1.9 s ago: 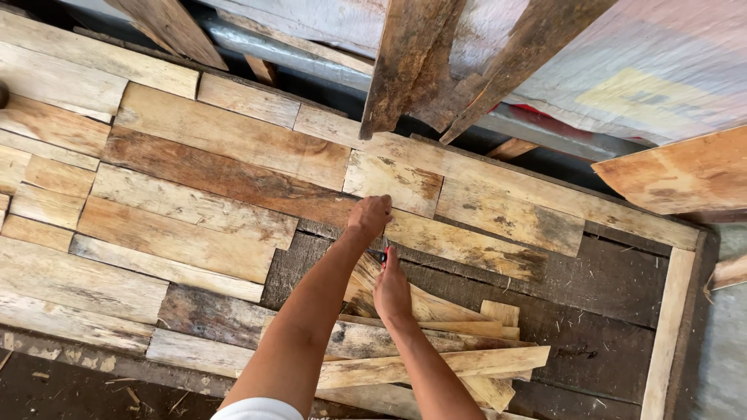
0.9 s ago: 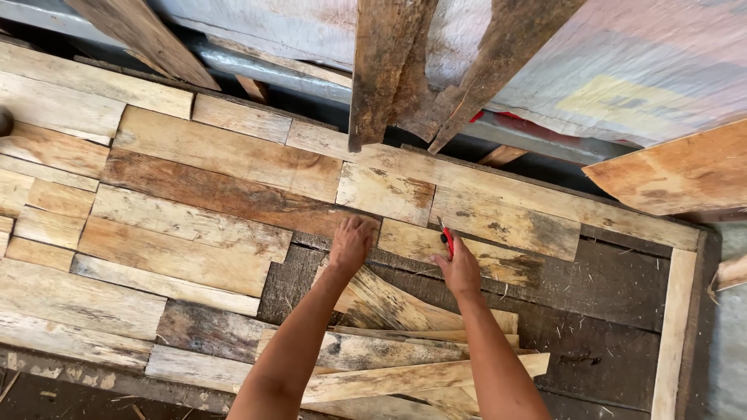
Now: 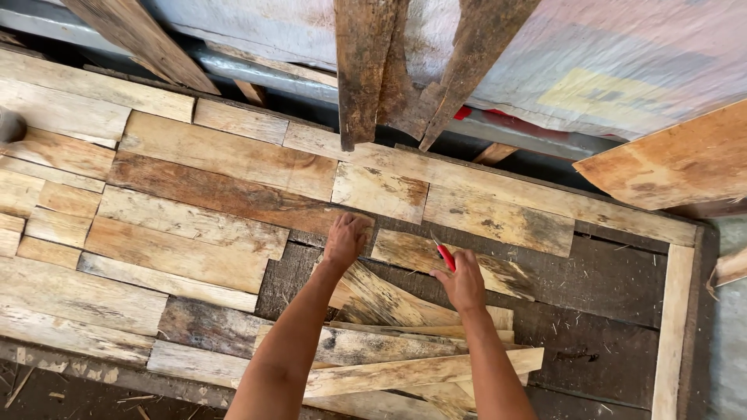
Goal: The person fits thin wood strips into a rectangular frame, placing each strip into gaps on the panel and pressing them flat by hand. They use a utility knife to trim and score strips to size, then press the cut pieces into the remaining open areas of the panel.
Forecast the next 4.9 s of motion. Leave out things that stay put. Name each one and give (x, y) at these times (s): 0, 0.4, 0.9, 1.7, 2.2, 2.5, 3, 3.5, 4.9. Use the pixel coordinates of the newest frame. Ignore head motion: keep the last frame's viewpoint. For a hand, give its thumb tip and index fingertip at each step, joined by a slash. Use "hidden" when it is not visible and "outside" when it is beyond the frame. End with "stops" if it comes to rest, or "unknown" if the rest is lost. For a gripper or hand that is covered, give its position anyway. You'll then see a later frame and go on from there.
red utility knife: (445, 255) (428, 253) (422, 239) (428, 242) (427, 248) (427, 251) (426, 239) stops
yellow wood strip with dark-stained end: (453, 264) (452, 264) (451, 246) (455, 260) (449, 260) (450, 260) (453, 249) stops
right hand: (431, 273)/(452, 268) (425, 274)/(439, 250) (425, 260)/(435, 236) (434, 258)/(440, 241) (419, 270)/(435, 244) (422, 276)/(434, 241) (425, 266)/(437, 229) stops

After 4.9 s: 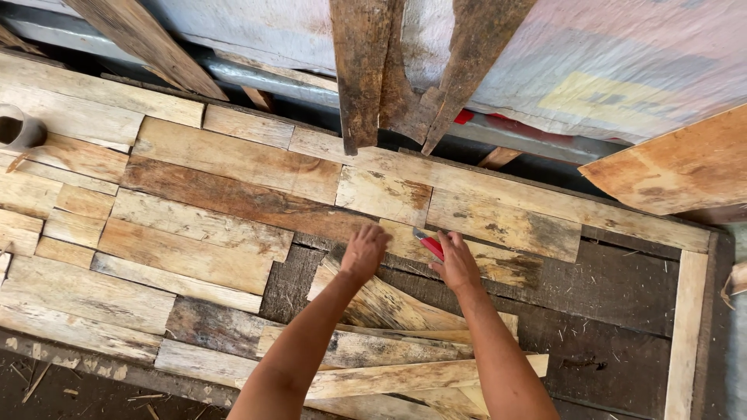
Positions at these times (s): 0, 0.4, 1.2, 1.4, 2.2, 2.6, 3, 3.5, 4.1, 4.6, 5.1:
left hand: (379, 249)/(387, 235) (402, 252)/(407, 228) (406, 254)/(408, 228) (405, 254)/(411, 230) stops
right hand: (428, 268)/(439, 232) (430, 268)/(443, 232) (424, 267)/(438, 237) (422, 265)/(435, 236) (416, 266)/(432, 235) (416, 263)/(431, 234) (415, 263)/(431, 236) (409, 289)/(427, 258) (426, 265)/(441, 240) (422, 259)/(436, 233) (420, 259)/(433, 235)

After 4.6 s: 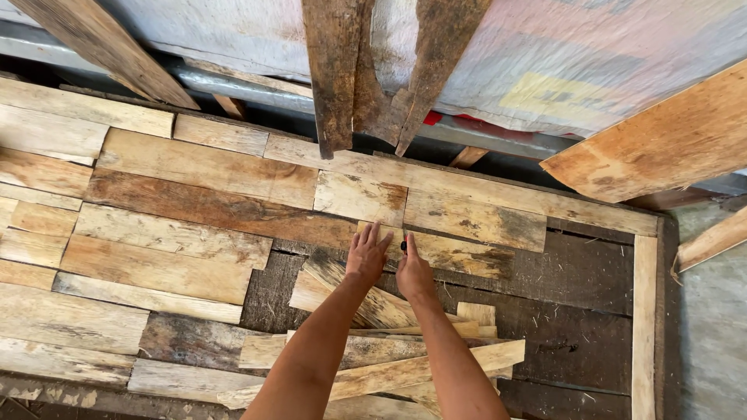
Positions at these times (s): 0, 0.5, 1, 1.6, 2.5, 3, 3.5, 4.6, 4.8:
red utility knife: (404, 245) (401, 244) (398, 263) (406, 264) (404, 245) (402, 250) (401, 284) (411, 287) (411, 292)
yellow wood strip with dark-stained end: (439, 251) (438, 251) (438, 251) (438, 251) (439, 252) (441, 252) (462, 256) stops
left hand: (385, 256)/(391, 230) (385, 257)/(391, 231) (386, 257)/(391, 231) (384, 257)/(391, 231) (384, 257)/(392, 231) (385, 257)/(392, 231) (385, 257)/(392, 230) (338, 270)/(315, 249) (335, 273)/(312, 251)
right hand: (402, 256)/(413, 231) (400, 256)/(411, 233) (398, 280)/(409, 249) (403, 276)/(414, 250) (403, 258)/(413, 233) (400, 263)/(411, 238) (402, 297)/(411, 271) (404, 299)/(416, 293) (404, 303)/(417, 300)

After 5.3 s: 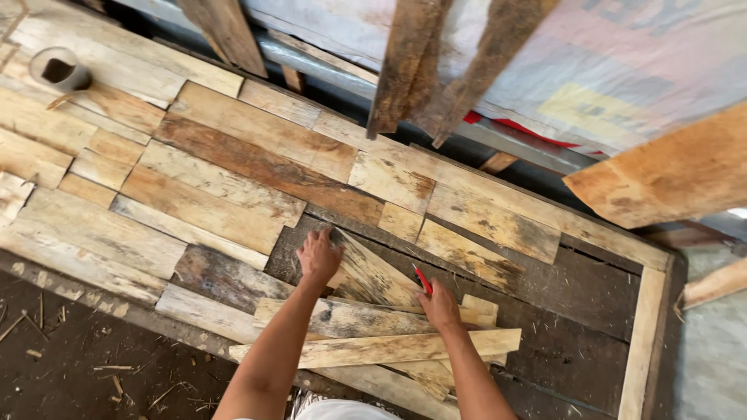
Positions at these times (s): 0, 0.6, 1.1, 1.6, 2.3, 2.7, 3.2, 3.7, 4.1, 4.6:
red utility knife: (424, 280) (455, 295) (408, 320) (408, 322) (414, 331) (410, 339) (417, 313) (394, 273) (314, 242) (249, 222)
bundle of long narrow wood strips: (376, 336) (376, 336) (382, 334) (384, 335) (383, 333) (383, 332) (370, 313) (362, 265) (287, 226) (225, 202)
left hand: (342, 248)/(328, 228) (338, 271)/(326, 259) (355, 339)/(350, 346) (375, 356)/(367, 359) (377, 362)/(374, 371) (376, 357)/(374, 366) (389, 368)/(383, 372) (368, 310)/(369, 300) (272, 265)/(271, 252) (201, 236)/(205, 229)
right hand: (417, 293)/(429, 292) (443, 305)/(459, 305) (408, 347)/(418, 310) (408, 349)/(420, 318) (410, 346)/(421, 328) (409, 352)/(416, 332) (413, 337)/(421, 323) (373, 290)/(378, 281) (293, 253)/(301, 250) (229, 235)/(236, 234)

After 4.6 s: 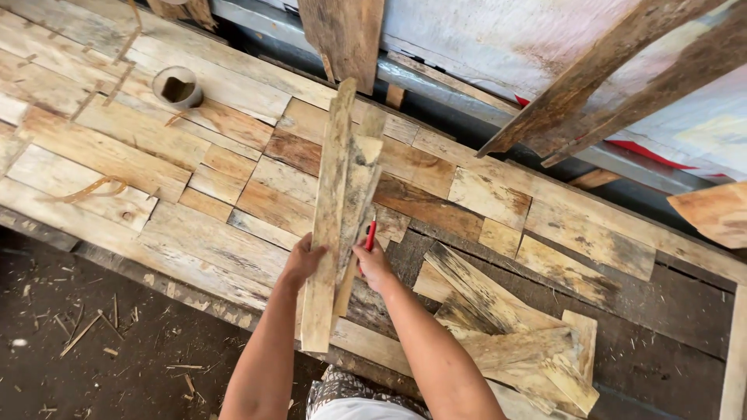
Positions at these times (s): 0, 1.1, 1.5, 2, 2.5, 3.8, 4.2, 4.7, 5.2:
red utility knife: (371, 234) (531, 313) (554, 322) (594, 311) (539, 308) (422, 234) (386, 224) (420, 253) (501, 289)
bunch of dark-streaked wood strips: (488, 299) (491, 323) (497, 322) (511, 324) (498, 307) (394, 231) (367, 205) (366, 194) (391, 172)
left hand: (328, 247)/(328, 240) (488, 368)/(484, 327) (494, 367)/(489, 327) (516, 352)/(503, 329) (520, 345)/(501, 320) (389, 226)/(358, 203) (353, 223)/(346, 209) (364, 222)/(357, 207) (441, 290)/(433, 286)
right hand: (353, 246)/(358, 245) (527, 319)/(527, 310) (550, 326)/(548, 323) (590, 317)/(590, 307) (540, 317)/(540, 307) (412, 247)/(409, 231) (374, 233)/(370, 222) (415, 255)/(416, 253) (494, 297)/(504, 288)

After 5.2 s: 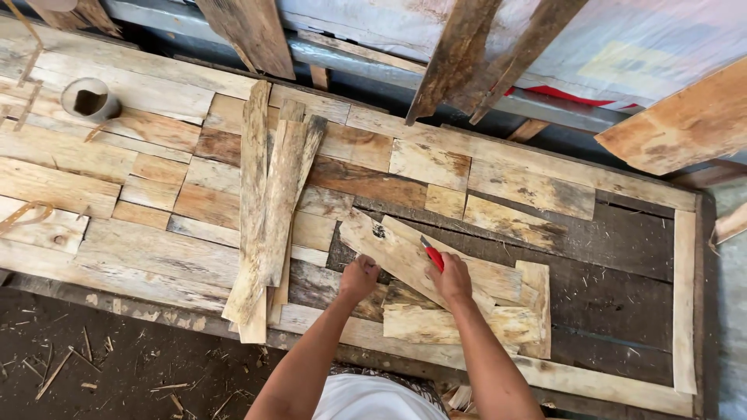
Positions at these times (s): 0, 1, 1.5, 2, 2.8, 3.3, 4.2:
red utility knife: (433, 255) (352, 228) (325, 229) (443, 255) (466, 248) (464, 261) (462, 274)
wide pale wood strip with dark knot: (414, 268) (325, 222) (278, 213) (268, 214) stops
pale peach wood strip: (469, 267) (469, 267) (469, 267) (437, 264) (445, 263) (422, 299) (428, 315)
yellowish tan wood strip: hidden (423, 241) (423, 241) (423, 241) (423, 241) (470, 263) (481, 286)
left hand: (379, 267)/(372, 265) (306, 246)/(298, 240) (265, 224)/(249, 211) (366, 254)/(356, 238) (363, 246)/(366, 242) (364, 263)/(358, 254) (375, 255)/(373, 268)
right hand: (427, 265)/(436, 253) (338, 238)/(341, 240) (316, 237)/(312, 233) (436, 264)/(447, 250) (462, 258)/(473, 254) (457, 275)/(465, 268) (462, 285)/(471, 276)

